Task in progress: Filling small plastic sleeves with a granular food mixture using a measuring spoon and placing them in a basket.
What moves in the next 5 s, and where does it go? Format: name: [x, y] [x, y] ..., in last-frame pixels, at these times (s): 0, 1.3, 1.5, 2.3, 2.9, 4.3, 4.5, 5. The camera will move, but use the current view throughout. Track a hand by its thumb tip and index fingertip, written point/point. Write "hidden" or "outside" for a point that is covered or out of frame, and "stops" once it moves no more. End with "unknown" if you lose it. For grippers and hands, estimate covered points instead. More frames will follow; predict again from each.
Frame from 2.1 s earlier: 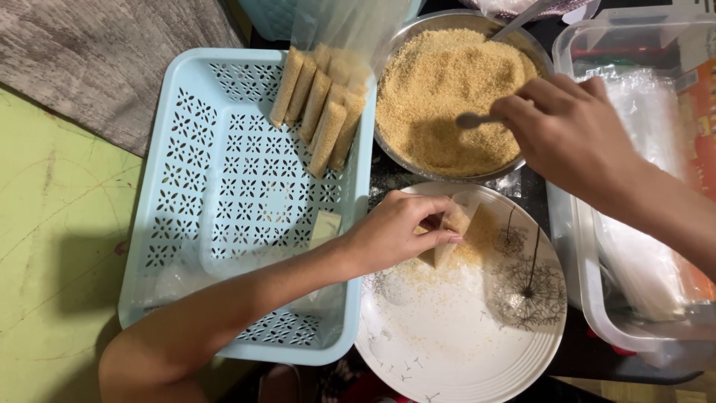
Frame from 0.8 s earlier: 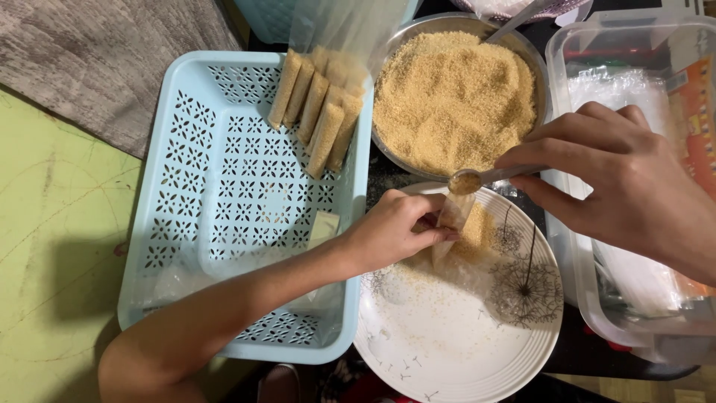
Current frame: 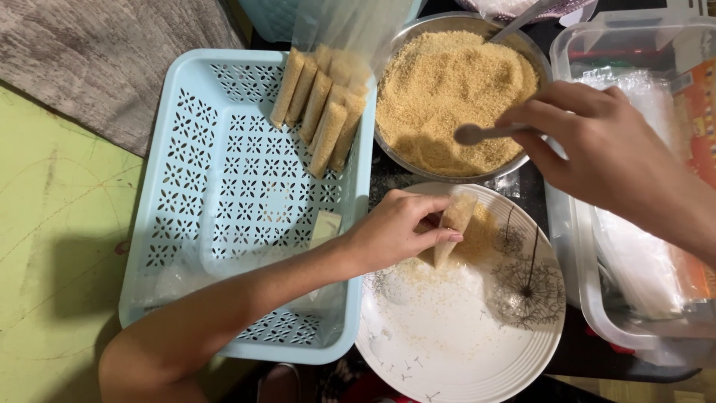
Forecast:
gray measuring spoon: [503, 131] [515, 178] [512, 183] [505, 134] [478, 154] stops
clear plastic sleeve: [451, 229] [453, 228] [453, 228] [450, 231] [456, 243] [476, 181] [476, 178] [495, 133]
left hand: [456, 241]/[461, 203] [458, 240]/[467, 218] [463, 242]/[463, 228] [460, 241]/[447, 231] [460, 254]/[466, 241] [462, 251]/[478, 196] [460, 251]/[474, 236] [449, 250]/[461, 236]
right hand: [517, 132]/[498, 122] [530, 190]/[515, 163] [522, 189]/[513, 179] [516, 135]/[504, 115] [490, 224]/[474, 214] [503, 130]/[500, 130] [486, 154]/[489, 152] [557, 10]/[531, 59]

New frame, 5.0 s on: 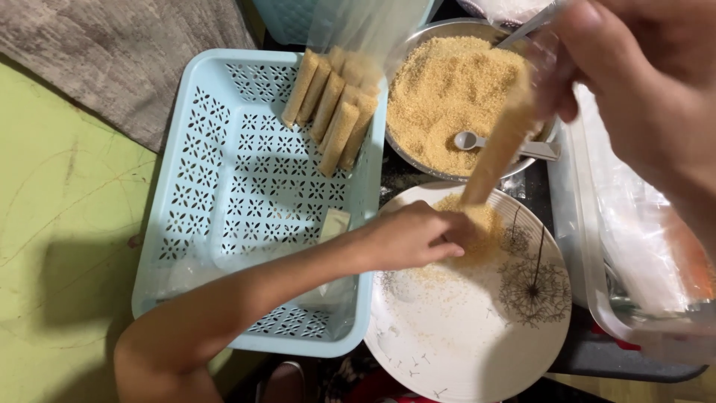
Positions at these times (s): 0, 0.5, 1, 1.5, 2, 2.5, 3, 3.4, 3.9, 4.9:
clear plastic sleeve: [509, 129] [316, 113] [327, 118] stops
clear plastic sleeve: hidden hidden hidden hidden hidden [302, 286] [413, 243] [461, 171] [445, 226] [444, 246]
left hand: [457, 248]/[469, 235] [456, 260]/[446, 255] [422, 244]/[441, 259] [424, 258]/[456, 258] [467, 227]/[462, 212] [435, 189]/[405, 192] [443, 195]/[457, 169] [414, 182]/[422, 178] [446, 205]/[446, 202] [462, 233]/[468, 220]
right hand: [572, 11]/[544, 59] [325, 42]/[323, 62] [412, 16]/outside [500, 237]/[474, 237] [458, 226]/[461, 218] [295, 239]/[288, 230] [434, 222]/[427, 218] [522, 161]/[503, 156] [464, 239]/[464, 220] [475, 220]/[471, 207]

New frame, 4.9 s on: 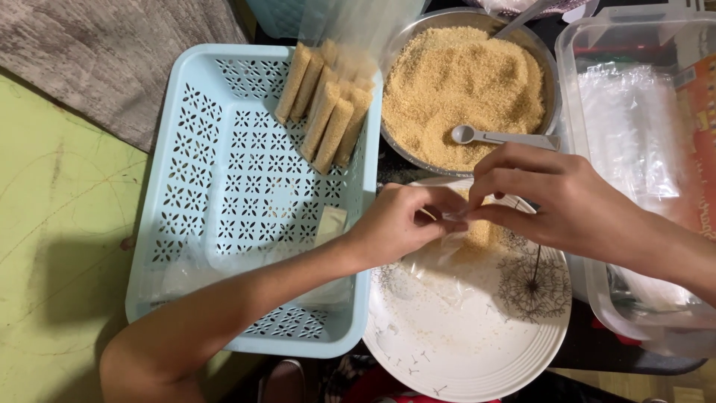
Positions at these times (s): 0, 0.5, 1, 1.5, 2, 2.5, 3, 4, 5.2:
gray measuring spoon: [502, 138] [502, 138] [502, 138] [492, 137] [488, 99] [494, 140] [488, 146] [484, 132] [510, 188]
left hand: [463, 230]/[469, 216] [467, 235]/[468, 222] [465, 241]/[468, 229] [465, 243]/[463, 230] [463, 244]/[464, 232] [464, 245]/[463, 234] [463, 243]/[464, 234] [463, 240]/[465, 230] [464, 235]/[463, 225]
right hand: [477, 217]/[473, 204] [470, 227]/[452, 213] [492, 240]/[455, 217] [497, 130]/[510, 119] [498, 94]/[511, 103] [490, 133]/[528, 142] [504, 147]/[491, 142] [489, 136]/[470, 129] [527, 193]/[516, 177]

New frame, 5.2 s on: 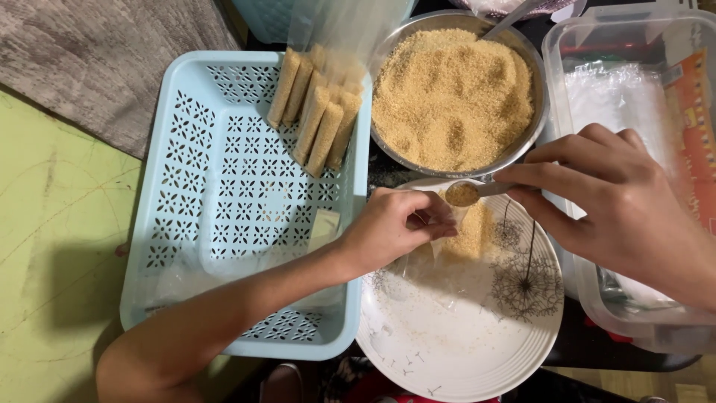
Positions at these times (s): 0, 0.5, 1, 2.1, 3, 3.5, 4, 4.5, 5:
gray measuring spoon: [496, 188] [489, 196] [484, 117] [491, 182] [474, 216] [477, 178] [471, 135] [505, 147] [500, 184]
right hand: [513, 193]/[501, 178] [514, 192]/[497, 191] [503, 119]/[485, 108] [503, 186]/[489, 175] [482, 223]/[464, 205] [479, 184]/[470, 172] [461, 143]/[440, 128] [508, 163]/[492, 140] [509, 190]/[501, 177]

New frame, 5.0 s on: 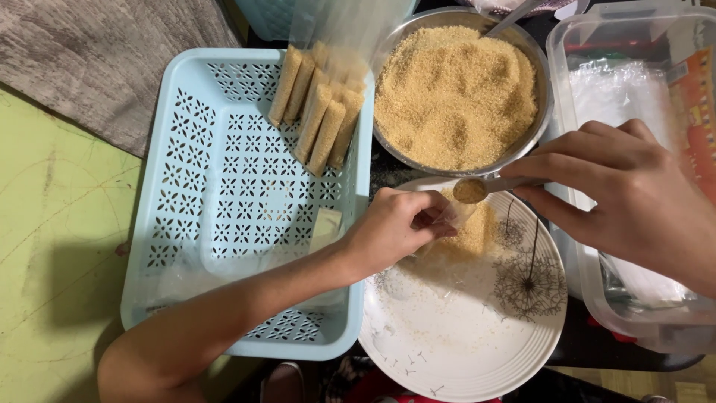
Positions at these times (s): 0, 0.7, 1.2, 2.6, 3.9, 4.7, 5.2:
gray measuring spoon: [506, 184] [496, 192] [483, 95] [503, 184] [478, 139] [505, 182] [498, 187]
right hand: [514, 190]/[507, 177] [517, 190]/[500, 187] [490, 94]/[482, 85] [509, 187]/[506, 177] [473, 143]/[465, 137] [515, 191]/[505, 172] [517, 184]/[505, 178]

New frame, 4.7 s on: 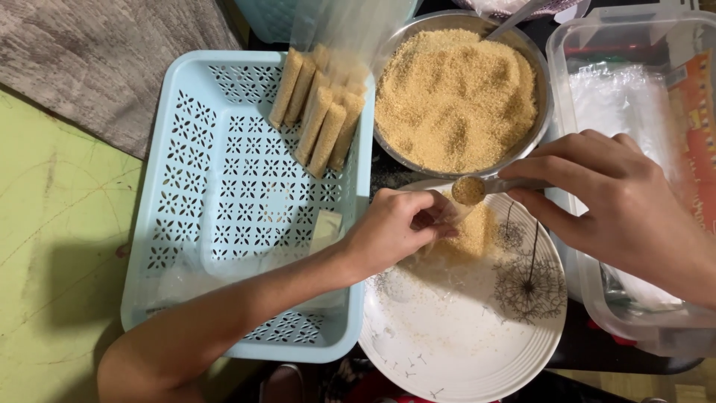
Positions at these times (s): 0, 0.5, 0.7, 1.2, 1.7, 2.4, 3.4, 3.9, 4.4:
gray measuring spoon: [503, 185] [496, 190] [497, 191] [480, 109] [498, 143] [500, 186] [463, 127] [500, 150] [502, 186]
left hand: [442, 233]/[455, 214] [457, 236]/[458, 218] stops
right hand: [514, 193]/[504, 175] [516, 187]/[504, 181] [518, 186]/[502, 188] [501, 114]/[473, 99] [500, 149]/[487, 134] [513, 187]/[506, 175] [462, 130]/[447, 118] [500, 161]/[486, 146] [520, 193]/[497, 174]

